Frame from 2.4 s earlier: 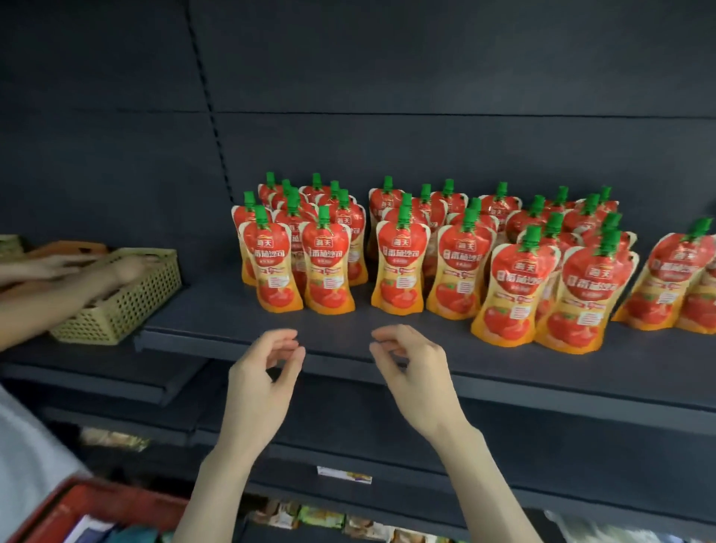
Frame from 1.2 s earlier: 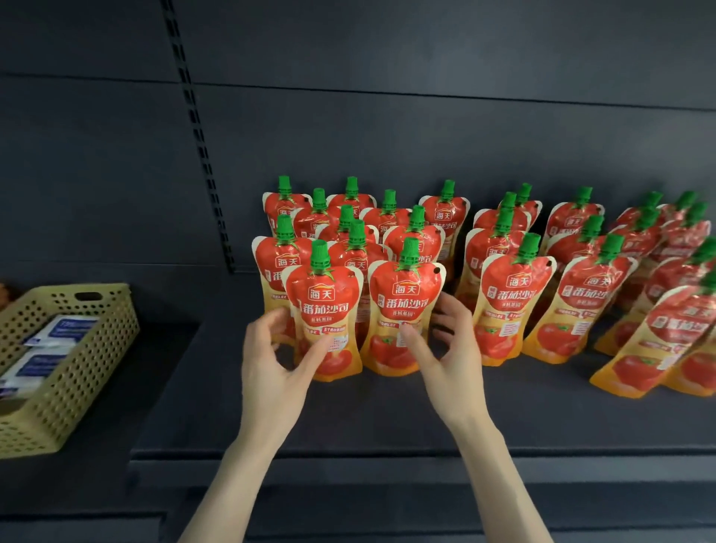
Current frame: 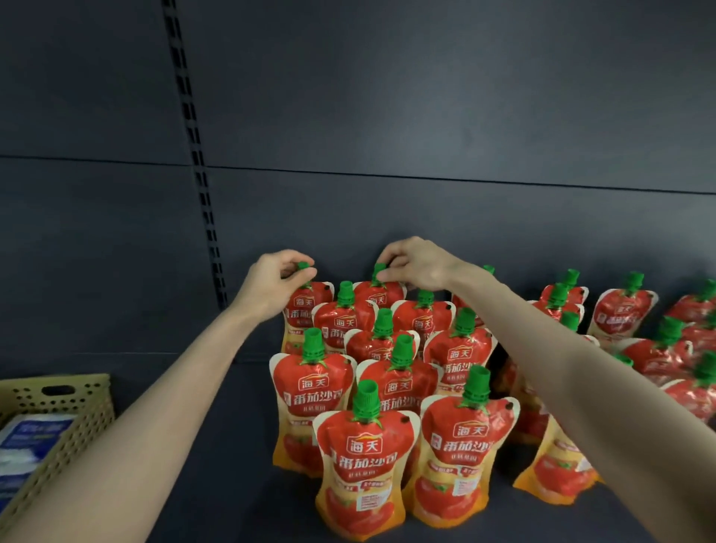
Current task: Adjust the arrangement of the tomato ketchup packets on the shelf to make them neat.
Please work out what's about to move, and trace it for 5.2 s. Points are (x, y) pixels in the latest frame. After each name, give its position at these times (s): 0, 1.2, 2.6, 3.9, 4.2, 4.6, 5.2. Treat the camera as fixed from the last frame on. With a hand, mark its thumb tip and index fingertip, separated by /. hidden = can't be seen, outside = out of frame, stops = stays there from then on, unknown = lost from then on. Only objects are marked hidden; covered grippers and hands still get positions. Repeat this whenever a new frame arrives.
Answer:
red ketchup pouch with green cap: (304, 308) (315, 303) (319, 303) (325, 297) stops
red ketchup pouch with green cap: (379, 298) (392, 297) stops
red ketchup pouch with green cap: (341, 321) (341, 321) (341, 321) (326, 321) (326, 321) (326, 321) (330, 326)
red ketchup pouch with green cap: (423, 321) (423, 321) (423, 321) (406, 318) (407, 318) (406, 319) (399, 322)
left hand: (316, 272)/(316, 265) (329, 270)/(327, 257) (322, 265)/(323, 256) (329, 288)/(335, 289) (330, 287)/(334, 287) (330, 289)/(336, 289) (352, 273)/(356, 263)
right hand: (377, 275)/(376, 268) (395, 272)/(392, 266) (403, 266)/(402, 261) (395, 292)/(394, 289) (395, 293)/(393, 292) (394, 294)/(393, 292) (423, 284)/(430, 282)

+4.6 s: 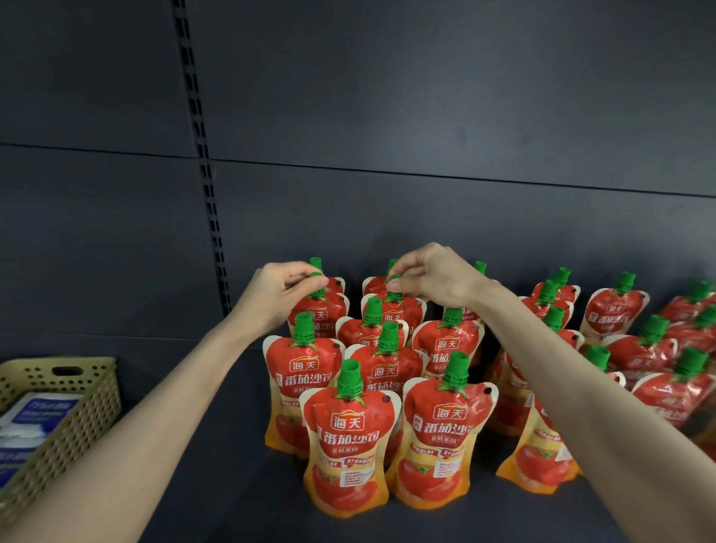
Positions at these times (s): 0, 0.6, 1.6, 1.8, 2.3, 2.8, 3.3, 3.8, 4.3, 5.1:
red ketchup pouch with green cap: (348, 446) (348, 446) (348, 446) (348, 446) (348, 446) (348, 446) (348, 446) (347, 451) (311, 460) (310, 458)
red ketchup pouch with green cap: (441, 439) (441, 439) (441, 439) (441, 439) (441, 439) (441, 439) (441, 439) (440, 441) (405, 452) (406, 458)
red ketchup pouch with green cap: (366, 333) (366, 333) (323, 327) (323, 328) (323, 332) (316, 341) stops
red ketchup pouch with green cap: (446, 344) (446, 344) (397, 335) stops
red ketchup pouch with green cap: (299, 384) (299, 384) (299, 384) (299, 384) (299, 384) (298, 384) (308, 386) (314, 379) stops
red ketchup pouch with green cap: (385, 372) (385, 372) (385, 372) (385, 372) (385, 372) (389, 371) (402, 375) (408, 378) stops
left hand: (323, 278)/(329, 278) (343, 262)/(347, 253) (321, 303)/(327, 303) (319, 297)/(331, 298) (315, 300)/(329, 297) (309, 323)/(318, 312) (324, 327)/(336, 320) (362, 409)/(346, 366) (319, 440)/(300, 397) (318, 502)/(309, 450)
right hand: (385, 285)/(384, 283) (411, 275)/(419, 274) (380, 310)/(380, 304) (386, 307)/(383, 305) (393, 308)/(387, 303) (382, 331)/(375, 322) (405, 333)/(397, 330) (449, 389)/(452, 352) (399, 433)/(416, 390) (404, 492)/(413, 449)

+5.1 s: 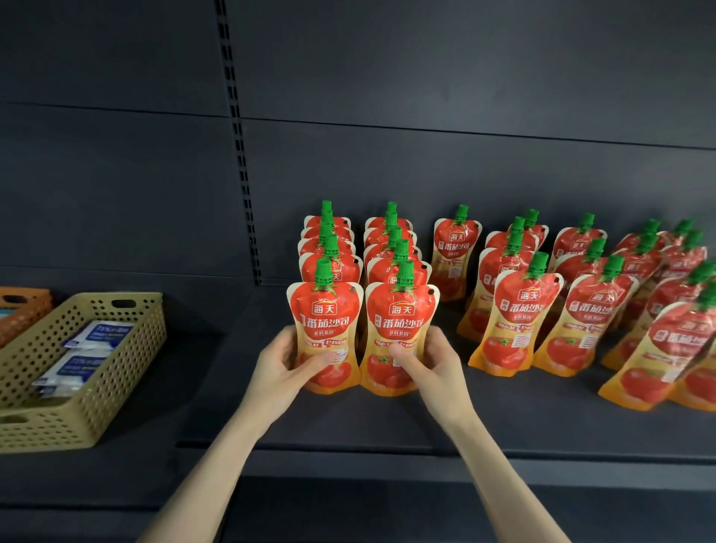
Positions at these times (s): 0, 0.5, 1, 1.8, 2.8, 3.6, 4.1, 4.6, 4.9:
red ketchup pouch with green cap: (454, 251) (454, 251) (454, 251) (454, 251) (454, 251) (454, 251) (454, 251) (454, 251) (475, 242)
left hand: (333, 353)/(325, 324) (310, 242)/(314, 229) (314, 253)/(324, 253) (307, 251)/(314, 245) (330, 352)/(325, 329) (331, 353)/(322, 331) (363, 380)/(360, 369) (552, 253)/(555, 247) (521, 206)/(507, 191)
right hand: (392, 345)/(401, 325) (419, 245)/(415, 237) (414, 260)/(406, 255) (415, 259)/(408, 249) (399, 353)/(401, 340) (398, 355)/(402, 339) (460, 361)/(460, 344) (606, 248)/(597, 243) (576, 211)/(568, 203)

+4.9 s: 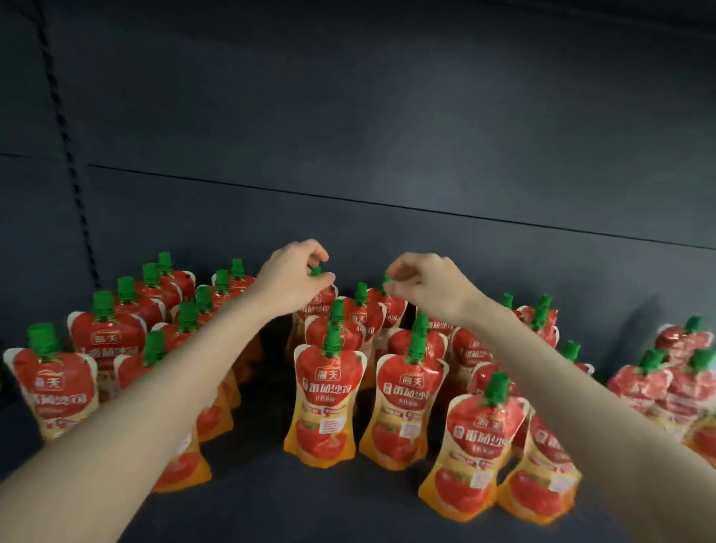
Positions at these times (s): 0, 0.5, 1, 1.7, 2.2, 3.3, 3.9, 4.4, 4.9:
red ketchup pouch with green cap: (317, 305) (309, 310) (295, 311) (293, 309) (295, 287) stops
red ketchup pouch with green cap: (389, 308) (386, 312) (364, 296) (356, 293) stops
red ketchup pouch with green cap: (333, 334) (333, 334) (333, 334) (333, 334) (333, 334) (293, 323) (291, 319) (286, 305) (286, 305)
left hand: (335, 272)/(329, 256) (324, 279)/(321, 266) (307, 277)/(305, 274) (303, 278)/(301, 275) (321, 263)/(319, 261) (303, 282)/(302, 283) (301, 280)/(299, 281) (308, 266)/(308, 260) (361, 349)/(352, 314)
right hand: (384, 282)/(385, 273) (379, 287)/(377, 274) (361, 277)/(356, 276) (353, 276)/(347, 275) (356, 268)/(358, 271) (349, 291)/(346, 291) (350, 293)/(346, 293) (363, 284)/(362, 276) (401, 341)/(402, 322)

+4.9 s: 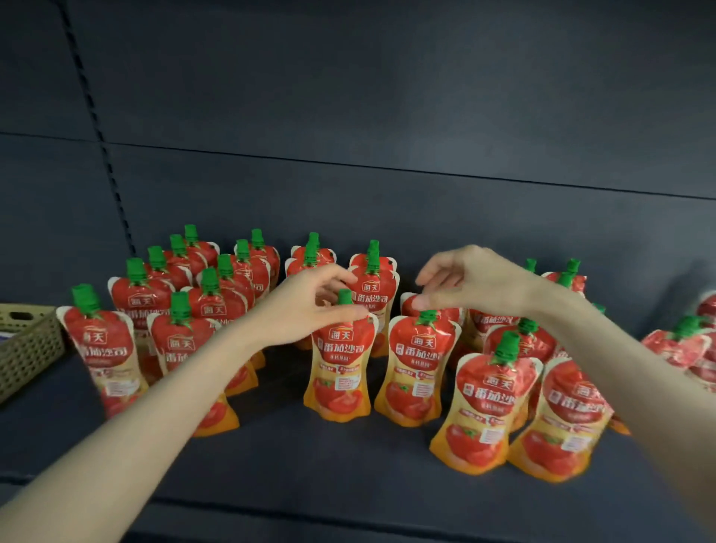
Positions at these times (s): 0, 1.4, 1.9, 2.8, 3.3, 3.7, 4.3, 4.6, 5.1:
red ketchup pouch with green cap: (341, 363) (310, 331) (308, 325) (305, 319) (304, 319) (302, 320) (301, 307) stops
red ketchup pouch with green cap: (417, 367) (368, 337) (372, 333) (368, 327) (367, 327) (364, 326) (367, 313) stops
left hand: (369, 311)/(363, 280) (306, 354)/(283, 334) (313, 350)/(281, 328) (307, 346)/(279, 321) (306, 344)/(279, 323) (306, 347)/(277, 326) (349, 396)/(350, 381) (474, 442)/(435, 397) (510, 450)/(476, 425)
right hand: (410, 304)/(413, 287) (352, 362)/(373, 342) (358, 356)/(384, 343) (358, 349)/(388, 333) (360, 350)/(387, 333) (359, 352)/(389, 333) (428, 405)/(425, 398) (565, 464)/(574, 457) (560, 447)/(562, 430)

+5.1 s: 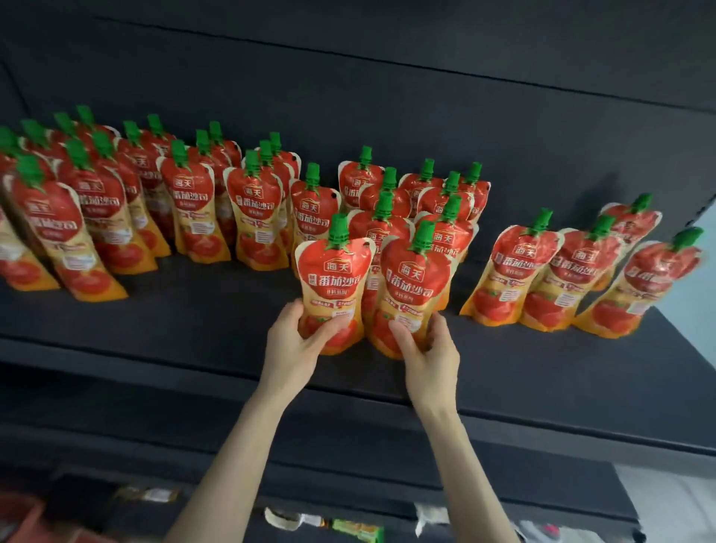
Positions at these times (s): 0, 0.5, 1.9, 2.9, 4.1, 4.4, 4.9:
red ketchup pouch with green cap: (333, 292) (212, 307) (176, 228) stops
red ketchup pouch with green cap: (407, 296) (329, 309) (249, 237) (244, 238) stops
red ketchup pouch with green cap: (378, 237) (378, 237) (378, 237) (378, 237) (378, 237) (378, 237) (376, 263)
red ketchup pouch with green cap: (446, 242) (446, 242) (446, 242) (446, 242) (446, 242) (446, 242) (436, 263)
left hand: (346, 319)/(330, 302) (228, 335)/(220, 317) (183, 252)/(157, 223) (186, 253)/(157, 226) (205, 291)/(200, 267) (317, 299)/(313, 272) (384, 283)/(369, 267)
right hand: (395, 321)/(407, 310) (320, 337)/(317, 323) (236, 264)/(262, 243) (242, 266)/(258, 250) (297, 294)/(301, 285) (392, 285)/(408, 277) (425, 272)/(435, 265)

